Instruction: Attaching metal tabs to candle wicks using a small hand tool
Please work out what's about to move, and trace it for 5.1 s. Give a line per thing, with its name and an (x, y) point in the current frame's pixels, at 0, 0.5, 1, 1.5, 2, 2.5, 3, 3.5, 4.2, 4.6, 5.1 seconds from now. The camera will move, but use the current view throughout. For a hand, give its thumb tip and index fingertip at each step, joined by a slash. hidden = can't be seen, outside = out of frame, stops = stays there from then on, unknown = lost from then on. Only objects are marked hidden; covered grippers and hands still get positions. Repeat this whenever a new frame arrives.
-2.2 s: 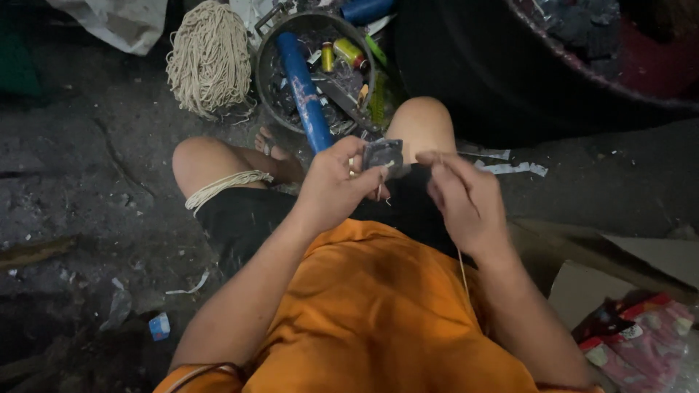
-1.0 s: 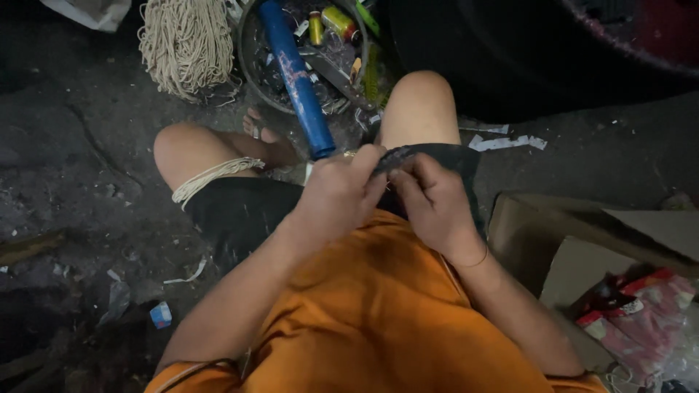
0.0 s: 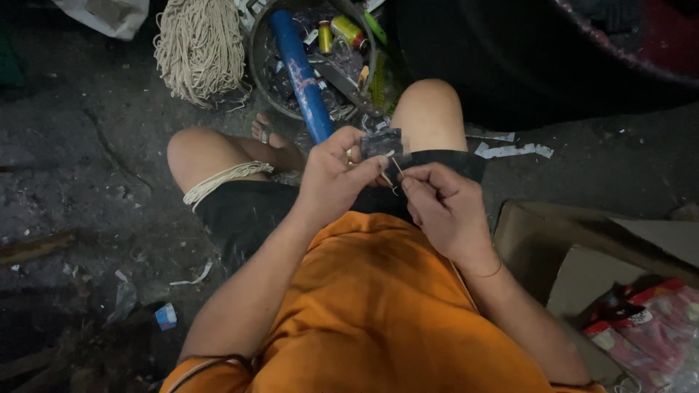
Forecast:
dark square metal tab with short wick: (382, 143) (390, 153) (390, 149) (387, 147) (387, 152) (382, 154) (379, 142) (385, 153) (363, 137) (373, 138) (380, 144)
long thin stick tool: (399, 169) (402, 172) (399, 166) (400, 169) (458, 281) (428, 219) (399, 163) (397, 172) (390, 166) stops
left hand: (382, 161)/(378, 147) (389, 167)/(385, 153) (384, 160)/(383, 148) (382, 159)/(377, 144) (381, 164)/(382, 150) (377, 167)/(377, 146) (378, 157)/(373, 142) (382, 167)/(381, 152) (365, 146)/(362, 130) (370, 153)/(367, 133) (377, 158)/(375, 141)
right hand: (410, 179)/(399, 179) (415, 177)/(405, 179) (408, 174)/(403, 174) (411, 179)/(403, 174) (406, 171)/(402, 173) (394, 170)/(406, 188) (406, 173)/(399, 166) (411, 177)/(402, 181) (398, 170)/(395, 173) (398, 176)/(390, 180) (407, 176)/(396, 179)

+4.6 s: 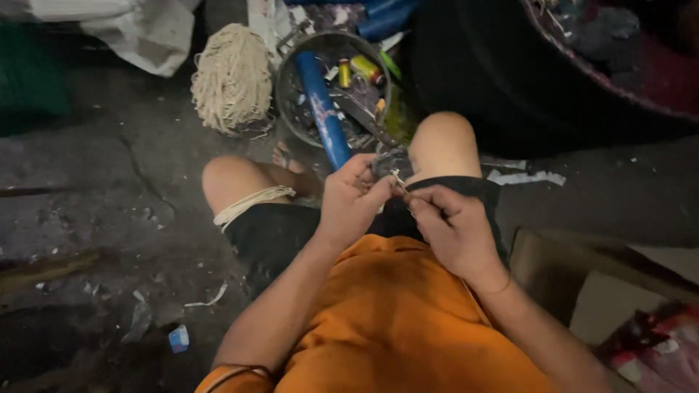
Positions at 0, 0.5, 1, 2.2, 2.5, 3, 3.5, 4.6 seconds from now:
dark square metal tab with short wick: (391, 166) (398, 171) (398, 176) (394, 182) (398, 185) (395, 182) (391, 183) (387, 178)
left hand: (389, 180)/(386, 162) (395, 184)/(393, 168) (394, 189)/(396, 171) (392, 194)/(390, 181) (394, 196)/(394, 183) (397, 201)/(396, 187) (393, 191)/(394, 175) (381, 188)/(384, 175)
right hand: (415, 201)/(407, 204) (423, 201)/(413, 204) (420, 195)/(414, 198) (422, 202)/(415, 200) (419, 203)/(414, 203) (409, 198)/(404, 182) (410, 193)/(405, 195) (409, 204)/(404, 198)

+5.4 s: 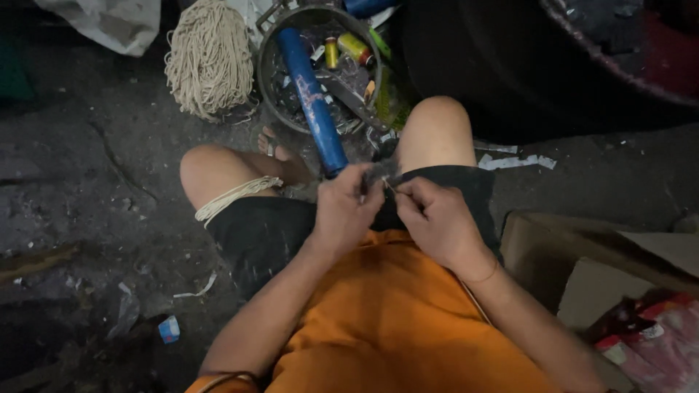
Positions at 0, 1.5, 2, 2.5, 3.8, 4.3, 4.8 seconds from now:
dark square metal tab with short wick: (379, 175) (376, 184) (368, 171) (370, 172) (418, 229) (393, 194) (380, 204)
long thin stick tool: (393, 190) hidden (381, 184) (385, 185) (506, 124) (455, 179) (419, 218)
left hand: (375, 180)/(375, 168) (378, 187)/(378, 171) (353, 176)/(353, 169) (366, 180)/(364, 171) (413, 236)/(421, 224) (382, 200)/(390, 184) (372, 218)/(376, 201)
right hand: (401, 196)/(395, 195) (393, 191)/(388, 190) (394, 192)/(389, 193) (397, 193)/(393, 193) (559, 82)/(556, 85) unknown

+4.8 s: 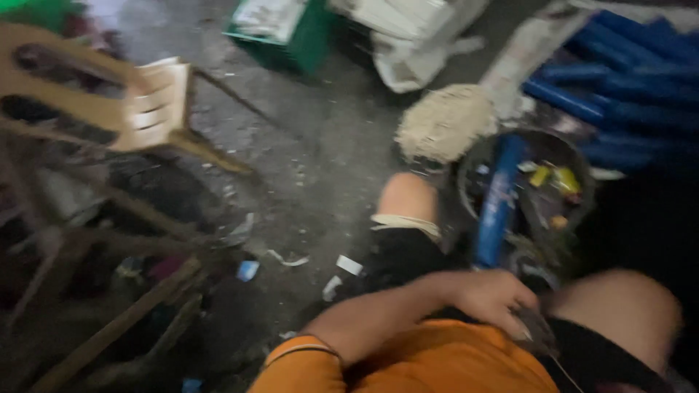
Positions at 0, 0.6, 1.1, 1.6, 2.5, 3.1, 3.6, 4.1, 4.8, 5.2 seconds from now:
dark square metal tab with short wick: (535, 330) (551, 285) (561, 283) (549, 264) (530, 260) (533, 256) (542, 252) (542, 258) (561, 277) (558, 276)
long thin stick tool: (568, 374) (558, 326) (566, 321) (567, 319) (568, 316) (551, 302) (571, 300) (562, 288) hidden hidden
left hand: (521, 335)/(529, 324) (542, 291)/(540, 286) (555, 287)/(549, 281) (542, 271)/(544, 261) (534, 255)/(524, 252) (535, 253)/(527, 252) (529, 252)/(513, 250) (531, 264)/(530, 251) (544, 286)/(555, 269) (544, 280)/(554, 260)
right hand: (573, 357)/(580, 344) (570, 346)/(561, 328) (563, 334)/(566, 326) (559, 300)/(563, 317) (567, 330)/(558, 323) (548, 310)/(547, 302) (568, 307)/(556, 307) (566, 304)/(558, 293) (561, 301)/(551, 294) (557, 294)/(548, 298)

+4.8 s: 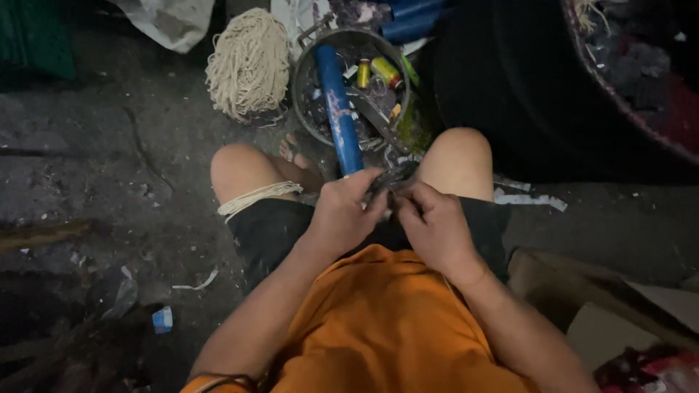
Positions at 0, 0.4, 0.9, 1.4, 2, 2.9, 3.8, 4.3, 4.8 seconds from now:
dark square metal tab with short wick: (391, 178) (391, 177) (393, 183) (394, 186) (395, 180) (378, 177) (390, 189) (375, 177) (389, 189)
left hand: (384, 193)/(383, 174) (383, 187)/(383, 164) (382, 193)/(380, 170) (383, 198)/(385, 174) (386, 198)/(389, 183) (370, 185)/(366, 175) (384, 198)/(384, 176) (373, 181)/(373, 160) (366, 190)/(385, 189)
right hand: (400, 200)/(392, 197) (397, 193)/(395, 200) (396, 197)/(392, 202) (397, 200)/(394, 207) (400, 198)/(396, 204) (405, 205)/(394, 198) (395, 198)/(401, 209) (401, 205)/(400, 209) (400, 183)/(397, 153)

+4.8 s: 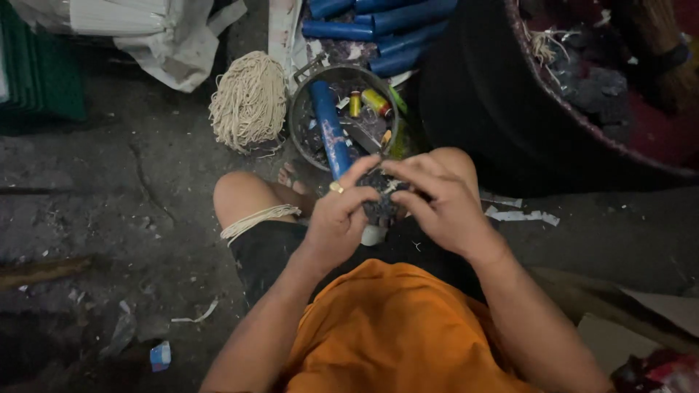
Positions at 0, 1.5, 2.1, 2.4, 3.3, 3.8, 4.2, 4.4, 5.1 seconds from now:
dark square metal tab with short wick: (381, 194) (383, 203) (377, 208) (373, 215) (375, 207) (361, 204) (370, 207) (372, 212) (372, 227)
long thin stick tool: hidden hidden hidden hidden (456, 212) (426, 220) (433, 223) (438, 223) (391, 215)
left hand: (361, 197)/(378, 195) (379, 198)/(376, 208) (368, 203)/(368, 202) (373, 205)/(376, 207) (372, 203)/(376, 206) (360, 193)/(363, 197) (367, 195)/(371, 198) (372, 202)/(375, 202) (374, 208)/(369, 214)
right hand: (391, 189)/(387, 161) (396, 199)/(399, 200) (379, 207)/(374, 199) (377, 202)/(376, 198) (379, 202)/(374, 201) (398, 200)/(388, 201) (395, 201)/(385, 208) (397, 204)/(386, 202) (395, 207)/(391, 210)

